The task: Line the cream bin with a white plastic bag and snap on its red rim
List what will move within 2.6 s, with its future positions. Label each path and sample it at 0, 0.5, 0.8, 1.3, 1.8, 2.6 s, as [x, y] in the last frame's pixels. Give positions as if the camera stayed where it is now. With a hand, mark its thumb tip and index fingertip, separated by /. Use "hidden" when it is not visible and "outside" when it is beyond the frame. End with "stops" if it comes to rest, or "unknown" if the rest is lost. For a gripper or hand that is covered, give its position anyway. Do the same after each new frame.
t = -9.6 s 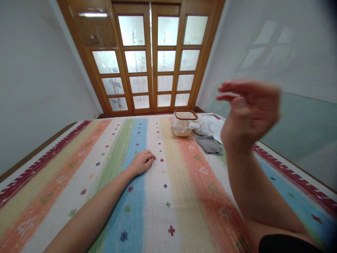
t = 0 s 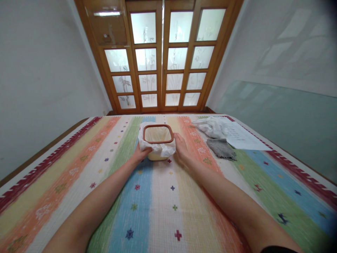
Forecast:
red bin rim: [158, 134] [157, 134] [157, 133] [159, 128] [175, 116] [184, 137]
white plastic bag: [157, 144] [156, 144] [156, 144] [158, 140] [158, 137] [158, 132]

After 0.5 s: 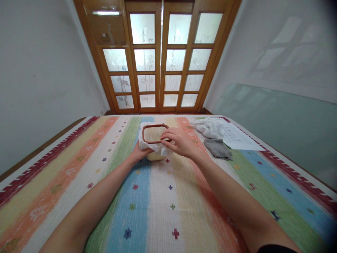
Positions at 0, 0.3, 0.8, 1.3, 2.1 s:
red bin rim: [156, 134] [156, 133] [158, 128] [174, 116] [181, 137]
white plastic bag: [155, 143] [155, 144] [157, 140] [157, 137] [156, 132]
right hand: [162, 142]/[161, 142] [162, 139]/[163, 140] [168, 131]/[167, 133] [181, 122]/[179, 123] [171, 139]/[168, 138]

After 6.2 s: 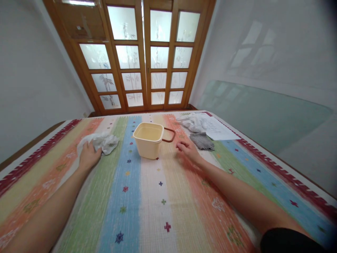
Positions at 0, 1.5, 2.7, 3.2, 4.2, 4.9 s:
cream plastic bin: [148, 141] [148, 141] [148, 141] [144, 137] [145, 138] [139, 148]
white plastic bag: [96, 145] hidden [67, 153] stops
white plastic bag: [193, 123] [193, 123] [193, 123] [193, 123] [187, 121] [145, 117]
grey cloth: [202, 141] [87, 156] [104, 151] [95, 155] stops
right hand: [176, 144]/[175, 148] [102, 160]/[96, 151] [166, 142]/[166, 139] [156, 144]/[157, 144] [193, 121]/[196, 119] [159, 113]/[158, 109]

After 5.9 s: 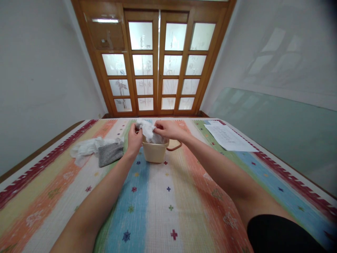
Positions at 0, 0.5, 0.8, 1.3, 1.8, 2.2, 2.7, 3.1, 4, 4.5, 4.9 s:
white plastic bag: [150, 132] [152, 141] [150, 140] [150, 135] [149, 133] [151, 135] [152, 131] [152, 131] [153, 131] [153, 133] [156, 132]
left hand: [144, 129]/[143, 126] [140, 132]/[140, 128] [149, 136]/[149, 131] [147, 135]/[149, 133] [147, 135]/[146, 135] [147, 131]/[147, 132] [136, 130]/[135, 130] [148, 130]/[147, 126] [135, 132]/[136, 132] [150, 139]/[151, 134] [138, 131]/[141, 134]
right hand: [156, 131]/[156, 132] [154, 143]/[153, 142] [153, 136]/[153, 134] [152, 135]/[152, 136] [151, 133]/[151, 133] [154, 132]/[156, 133] [165, 123]/[165, 125] [156, 127]/[157, 120] [170, 123]/[171, 124] [158, 128]/[155, 127] [173, 118]/[172, 120]

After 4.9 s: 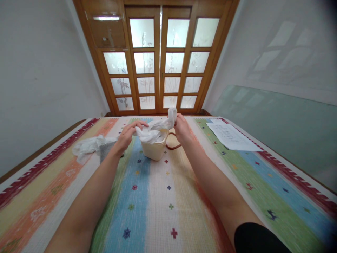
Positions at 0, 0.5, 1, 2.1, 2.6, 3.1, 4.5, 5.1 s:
white plastic bag: [156, 130] [159, 131] [166, 139] [164, 139] [158, 138] [155, 137] [156, 142] [153, 145]
left hand: [138, 130]/[141, 132] [143, 127]/[140, 130] [161, 141]/[164, 137] [157, 143]/[153, 148] [141, 129]/[142, 126] [133, 129]/[133, 129] [151, 141]/[151, 141] [147, 143]/[142, 147]
right hand: [173, 116]/[173, 118] [178, 112]/[178, 120] [165, 135]/[162, 131] [167, 121]/[167, 125] [165, 129]/[165, 130] unknown

